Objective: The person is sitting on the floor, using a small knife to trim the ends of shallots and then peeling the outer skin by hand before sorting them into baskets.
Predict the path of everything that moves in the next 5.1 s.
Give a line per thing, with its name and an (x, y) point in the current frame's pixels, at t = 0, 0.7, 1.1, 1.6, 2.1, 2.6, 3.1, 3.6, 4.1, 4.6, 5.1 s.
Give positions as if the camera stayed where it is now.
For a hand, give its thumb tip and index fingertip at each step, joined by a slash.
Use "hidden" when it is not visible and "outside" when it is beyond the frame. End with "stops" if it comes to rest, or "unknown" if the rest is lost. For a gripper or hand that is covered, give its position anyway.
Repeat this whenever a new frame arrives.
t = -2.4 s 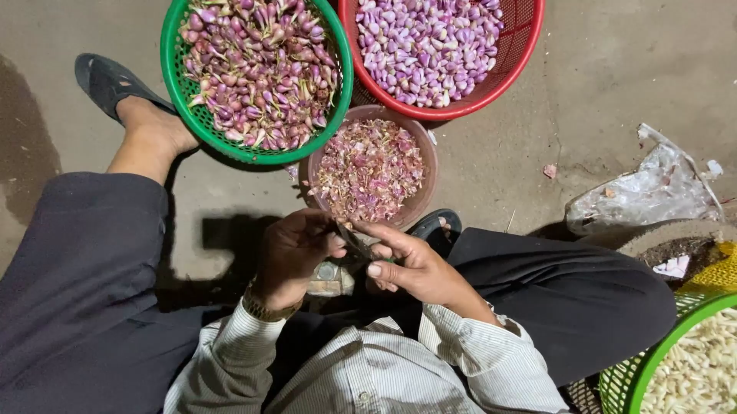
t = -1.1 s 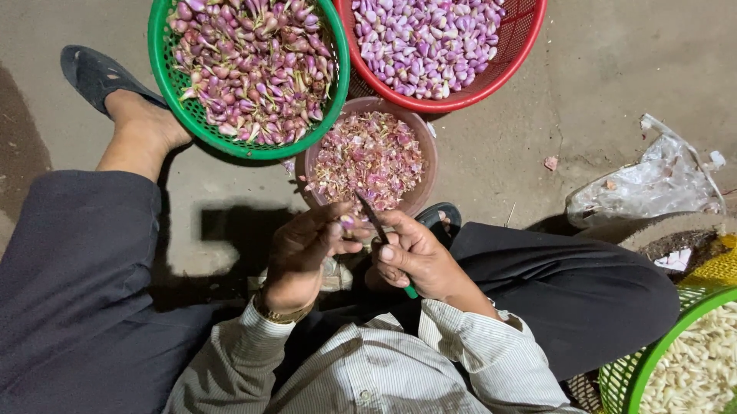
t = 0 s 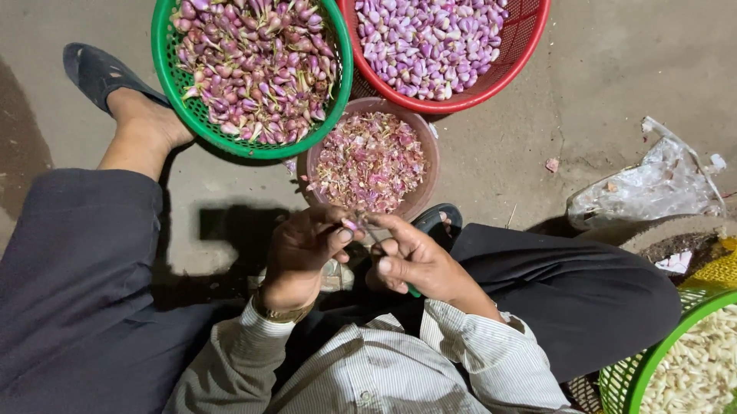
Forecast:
small knife with green handle: (383, 250) (383, 247) (387, 247) (380, 247) (397, 221) (413, 213) (396, 232) (401, 214) (410, 213) (391, 231) (379, 247)
small purple shallot: (349, 224) (352, 224) (352, 220) (348, 222) (352, 195) hidden hidden hidden hidden hidden hidden
small purple shallot: hidden hidden hidden hidden hidden hidden hidden (340, 174) (343, 219) (337, 215) (330, 226)
left hand: (348, 230)/(343, 218) (350, 231)/(351, 214) (342, 231)/(347, 212) (350, 230)/(342, 219) (347, 191)/(345, 188) (291, 119)/(296, 114) (272, 110)/(281, 98) (346, 179)/(343, 156) (358, 219)/(354, 217) (351, 222)/(353, 206) (353, 237)/(340, 224)
right hand: (381, 263)/(368, 216) (383, 254)/(366, 218) (384, 255)/(368, 207) (377, 252)/(362, 213) (393, 210)/(390, 180) (386, 217)/(386, 211) (379, 220)/(378, 178) (383, 217)/(398, 170) (387, 218)/(407, 164) (393, 229)/(381, 193) (383, 262)/(368, 218)

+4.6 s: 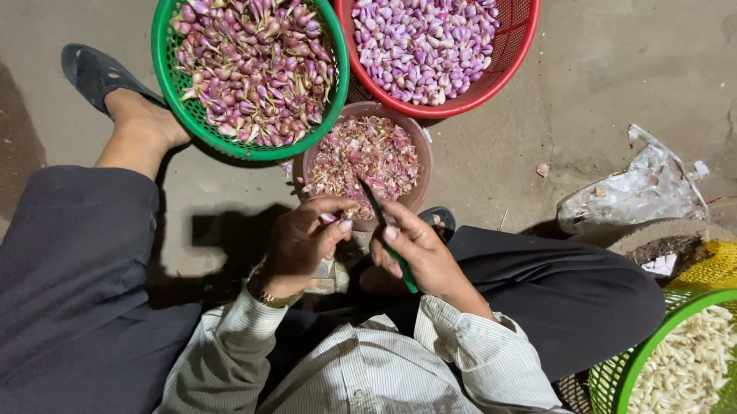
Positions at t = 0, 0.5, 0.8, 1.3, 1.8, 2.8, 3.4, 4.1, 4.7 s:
small knife with green handle: (386, 232) (374, 249) (377, 245) (383, 246) (384, 246) (385, 246) (377, 250) (390, 232) (425, 239)
small purple shallot: (332, 216) (325, 227) (336, 236) (355, 226) (354, 222) (355, 221) (346, 220) hidden hidden
left hand: (346, 224)/(349, 207) (348, 239)/(335, 225) (360, 238)/(351, 230) (355, 229)/(350, 220) (347, 223)/(349, 216) (348, 226)/(349, 214) (344, 221)/(333, 217) (418, 87)/(417, 88) (368, 204)/(369, 188)
right hand: (388, 230)/(376, 195) (378, 264)/(363, 220) (379, 253)/(363, 221) (382, 248)/(371, 223) (386, 252)/(371, 216) (385, 251)/(374, 215) (374, 263)/(362, 210) (385, 221)/(384, 187) (425, 233)/(419, 196)

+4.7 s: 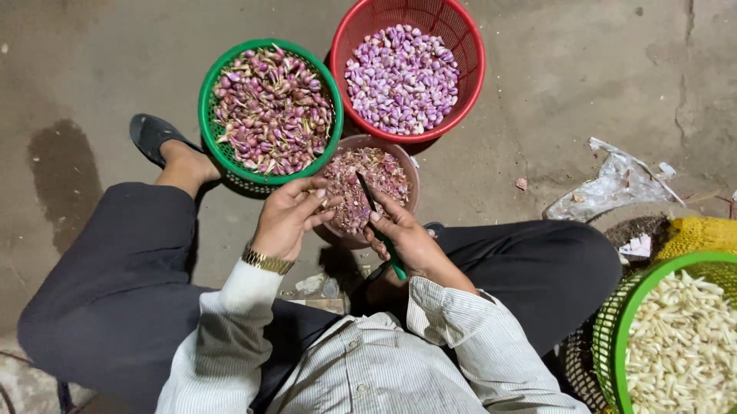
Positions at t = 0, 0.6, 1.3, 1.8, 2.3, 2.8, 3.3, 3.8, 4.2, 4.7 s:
small knife with green handle: (379, 223) (369, 246) (353, 249) (373, 239) (381, 224) (368, 231) (376, 236) (379, 231) (378, 232) (375, 237)
small purple shallot: hidden (328, 209) (336, 226) (354, 225) (347, 216) (346, 217) (356, 217) (346, 218) stops
left hand: (323, 192)/(325, 182) (325, 227)/(317, 212) (335, 238)/(328, 227) (351, 225)/(347, 217) (346, 220)/(341, 210) (349, 222)/(337, 217) (365, 223)/(355, 216) (345, 220)/(340, 215) (340, 212)/(338, 207) (349, 218)/(339, 213)
right hand: (376, 215)/(371, 188) (358, 249)/(342, 207) (359, 266)/(348, 221) (371, 243)/(361, 215) (381, 227)/(374, 200) (374, 248)/(359, 209) (370, 236)/(359, 210) (378, 235)/(367, 204) (380, 235)/(368, 208) (377, 243)/(363, 207)

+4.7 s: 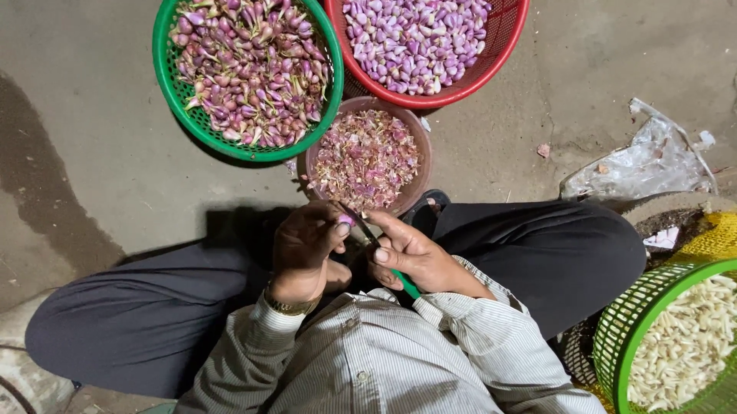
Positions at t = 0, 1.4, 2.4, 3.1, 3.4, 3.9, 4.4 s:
small knife with green handle: (379, 248) (383, 239) (412, 213) (398, 211) (400, 212) (389, 218) (377, 238)
small pale purple shallot: hidden hidden hidden hidden hidden (310, 87) (343, 206)
left hand: (348, 227)/(337, 219) (344, 223)/(345, 212) (414, 79)/(404, 84) (308, 99)/(303, 92) (324, 84)/(323, 74) (315, 99)/(312, 82) (341, 214)/(336, 195)
right hand: (380, 255)/(365, 212) (386, 242)/(374, 209) (415, 199)/(412, 172) (380, 228)/(389, 191) (376, 210)/(376, 212) (380, 221)/(378, 183) (381, 236)/(366, 198)

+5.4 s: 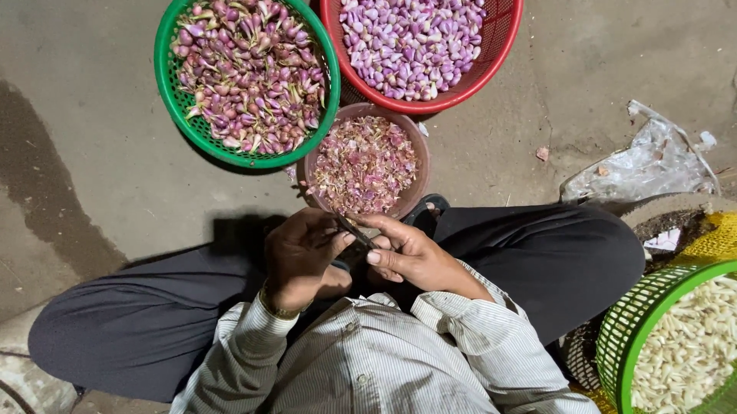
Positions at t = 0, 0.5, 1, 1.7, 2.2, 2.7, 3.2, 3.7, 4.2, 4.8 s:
small knife with green handle: (371, 245) (377, 239) (383, 237) (371, 243) (383, 234) (377, 247) (377, 245) (378, 246) (384, 237) (379, 242)
left hand: (351, 241)/(335, 224) (355, 226)/(347, 211) (343, 216)/(339, 197) (350, 229)/(335, 222) (338, 224)/(340, 218) (339, 231)/(337, 218) (342, 226)/(338, 217) (345, 231)/(341, 213) (342, 226)/(337, 207) (352, 230)/(340, 218)
right hand: (373, 254)/(353, 217) (378, 240)/(363, 216) (379, 235)/(365, 201) (375, 256)/(359, 214) (380, 235)/(371, 204) (381, 259)/(366, 216) (375, 252)/(358, 218) (381, 255)/(364, 217) (383, 244)/(372, 202) (383, 247)/(368, 214)

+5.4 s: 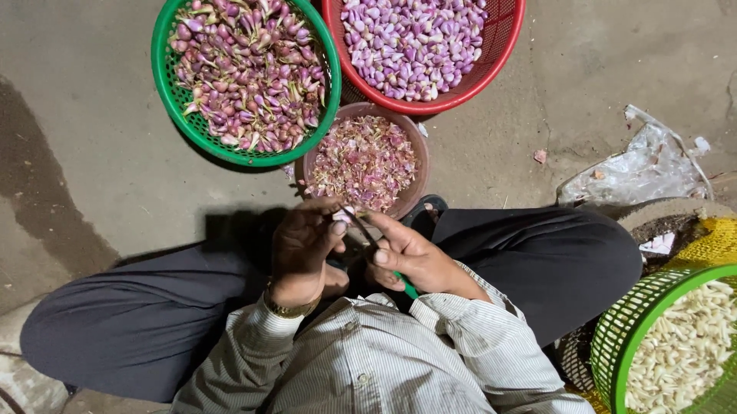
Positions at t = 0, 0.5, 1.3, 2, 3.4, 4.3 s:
small knife with green handle: (378, 247) (381, 242) (384, 238) (408, 223) (387, 216) (394, 201)
left hand: (344, 223)/(333, 204) (350, 233)/(343, 213) (351, 237)/(343, 204) (309, 96)/(304, 81) (326, 116)/(322, 111) (341, 191)/(345, 172)
right hand: (381, 258)/(364, 211) (386, 247)/(371, 212) (386, 246)/(371, 208) (400, 206)/(387, 215) (380, 226)/(380, 190) (379, 218)/(396, 172)

